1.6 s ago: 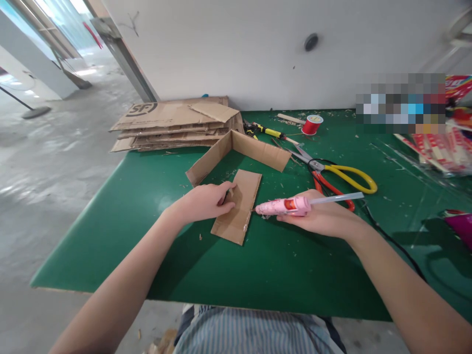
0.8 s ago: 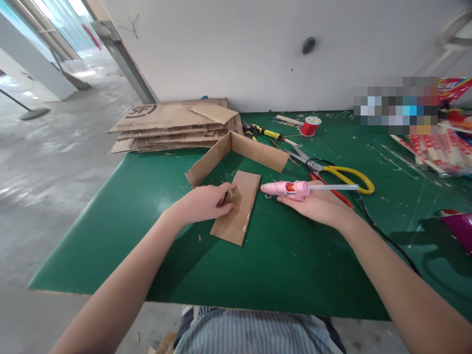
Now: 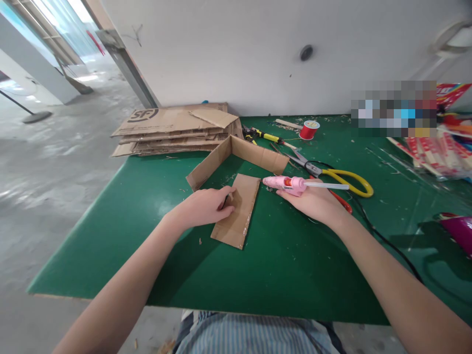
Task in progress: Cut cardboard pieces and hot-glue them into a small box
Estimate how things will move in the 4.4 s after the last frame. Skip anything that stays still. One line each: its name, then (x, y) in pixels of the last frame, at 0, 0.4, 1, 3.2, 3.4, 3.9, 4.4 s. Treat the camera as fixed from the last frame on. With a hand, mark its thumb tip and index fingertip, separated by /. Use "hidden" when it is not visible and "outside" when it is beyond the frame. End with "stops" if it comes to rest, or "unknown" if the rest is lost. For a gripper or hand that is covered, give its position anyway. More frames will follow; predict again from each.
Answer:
pink hot glue gun: (288, 184) (292, 182) (292, 189) (291, 187) (293, 188) (296, 190) (298, 189)
flat rectangular cardboard piece: (236, 210) (236, 211) (226, 205) stops
left hand: (232, 207)/(234, 195) (233, 204)/(235, 192) (213, 197)/(234, 197) stops
right hand: (280, 191)/(268, 181) (282, 190)/(271, 179) (283, 200)/(276, 194) (281, 200)/(271, 193) (284, 202)/(272, 195) (289, 207)/(273, 200) (289, 206)/(273, 198)

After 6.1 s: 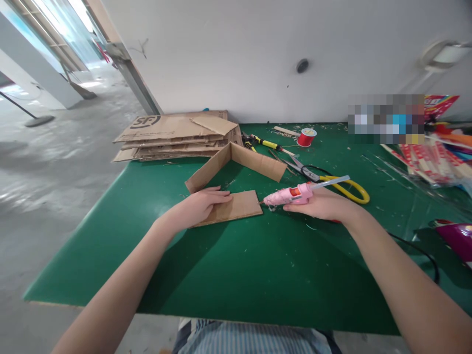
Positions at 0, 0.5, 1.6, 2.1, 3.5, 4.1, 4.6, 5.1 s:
pink hot glue gun: (293, 195) (292, 195) (295, 197) (294, 197) (289, 190) (285, 182) (291, 187) (287, 187)
right hand: (284, 211)/(269, 203) (283, 209)/(269, 201) (287, 214)/(275, 207) (284, 213)/(274, 204) (281, 206)/(269, 196) (277, 193)/(272, 187) (281, 201)/(272, 194) (281, 203)/(274, 198)

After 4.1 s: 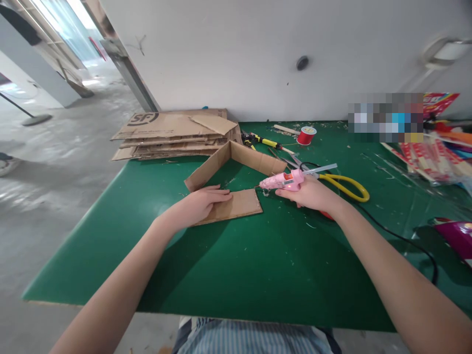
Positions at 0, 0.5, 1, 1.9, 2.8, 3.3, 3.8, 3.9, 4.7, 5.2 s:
pink hot glue gun: (285, 180) (291, 185) (288, 185) hidden (293, 129) (298, 131) (304, 134) (306, 139) (307, 116) (297, 128)
flat rectangular cardboard piece: (227, 206) (227, 206) (226, 206) (226, 216) (223, 207) (225, 207) (214, 190) (214, 190) (196, 169) (204, 144)
left hand: (211, 201)/(232, 197) (211, 201)/(231, 197) (216, 201)/(232, 197) (229, 206)/(234, 191) (231, 194)/(223, 198) (233, 193)/(226, 197) (223, 177)/(207, 181) (219, 179)/(201, 182) (205, 158)/(186, 160) (211, 134)/(213, 133)
right hand: (277, 191)/(272, 185) (281, 200)/(272, 192) (281, 202)/(274, 196) unknown

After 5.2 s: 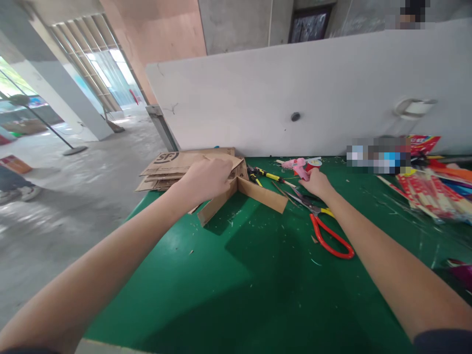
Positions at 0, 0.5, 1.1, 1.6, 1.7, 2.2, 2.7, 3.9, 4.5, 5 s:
pink hot glue gun: (297, 165) (295, 168) (297, 164) (301, 164) (301, 164) (301, 164) (293, 164) (288, 162) stops
flat rectangular cardboard piece: (218, 185) (225, 180) (229, 182) (230, 182) (230, 182) (232, 183) (225, 181) (234, 196) (228, 198) (226, 200)
left hand: (223, 178)/(225, 176) (230, 180)/(232, 176) (231, 184)/(232, 183) (232, 185)/(233, 183) (231, 186)/(233, 184) (233, 188)/(236, 185) (227, 182)/(229, 181) (239, 195)/(236, 188) (207, 185)/(213, 187) (211, 190)/(213, 194)
right hand: (300, 181)/(307, 174) (302, 182)/(303, 179) (303, 181)/(304, 180) (315, 183)/(314, 183) (320, 189)/(322, 190) (312, 177)/(314, 176) (293, 165)/(294, 168) (244, 191)/(252, 199) (242, 192)/(246, 198) (240, 193)/(246, 199)

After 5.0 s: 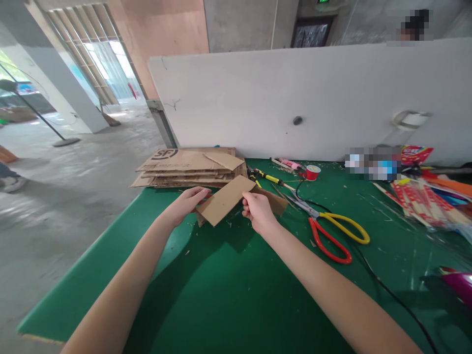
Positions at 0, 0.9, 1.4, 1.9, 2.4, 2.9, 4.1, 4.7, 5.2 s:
left hand: (211, 189)/(212, 193) (220, 195)/(215, 197) (218, 195)/(215, 197) (220, 197)/(215, 196) (228, 185)/(229, 176) (238, 190)/(239, 191) (249, 186)/(246, 188) (282, 283)/(271, 286) (281, 284)/(273, 283)
right hand: (241, 194)/(246, 200) (241, 194)/(246, 200) (241, 193)/(246, 201) (242, 195)/(246, 201) (242, 194)/(245, 200) (243, 194)/(246, 200) (279, 182)/(280, 185) (310, 192)/(310, 192) (311, 162)/(319, 174)

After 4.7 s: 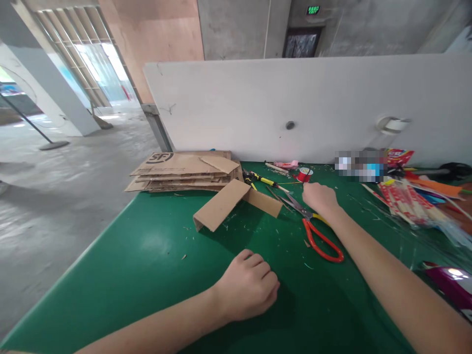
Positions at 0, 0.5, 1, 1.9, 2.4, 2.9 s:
pink hot glue gun: (286, 164) (286, 164) (285, 162) (342, 109) (333, 124) (324, 139)
left hand: (278, 283)/(268, 287) (277, 284)/(270, 284) (277, 283)/(269, 282) (325, 259)/(324, 256) (311, 275)/(304, 261) (313, 279)/(306, 265)
right hand: (303, 194)/(304, 194) (304, 165)/(312, 176) (285, 162)/(290, 168) (339, 122)/(341, 123) unknown

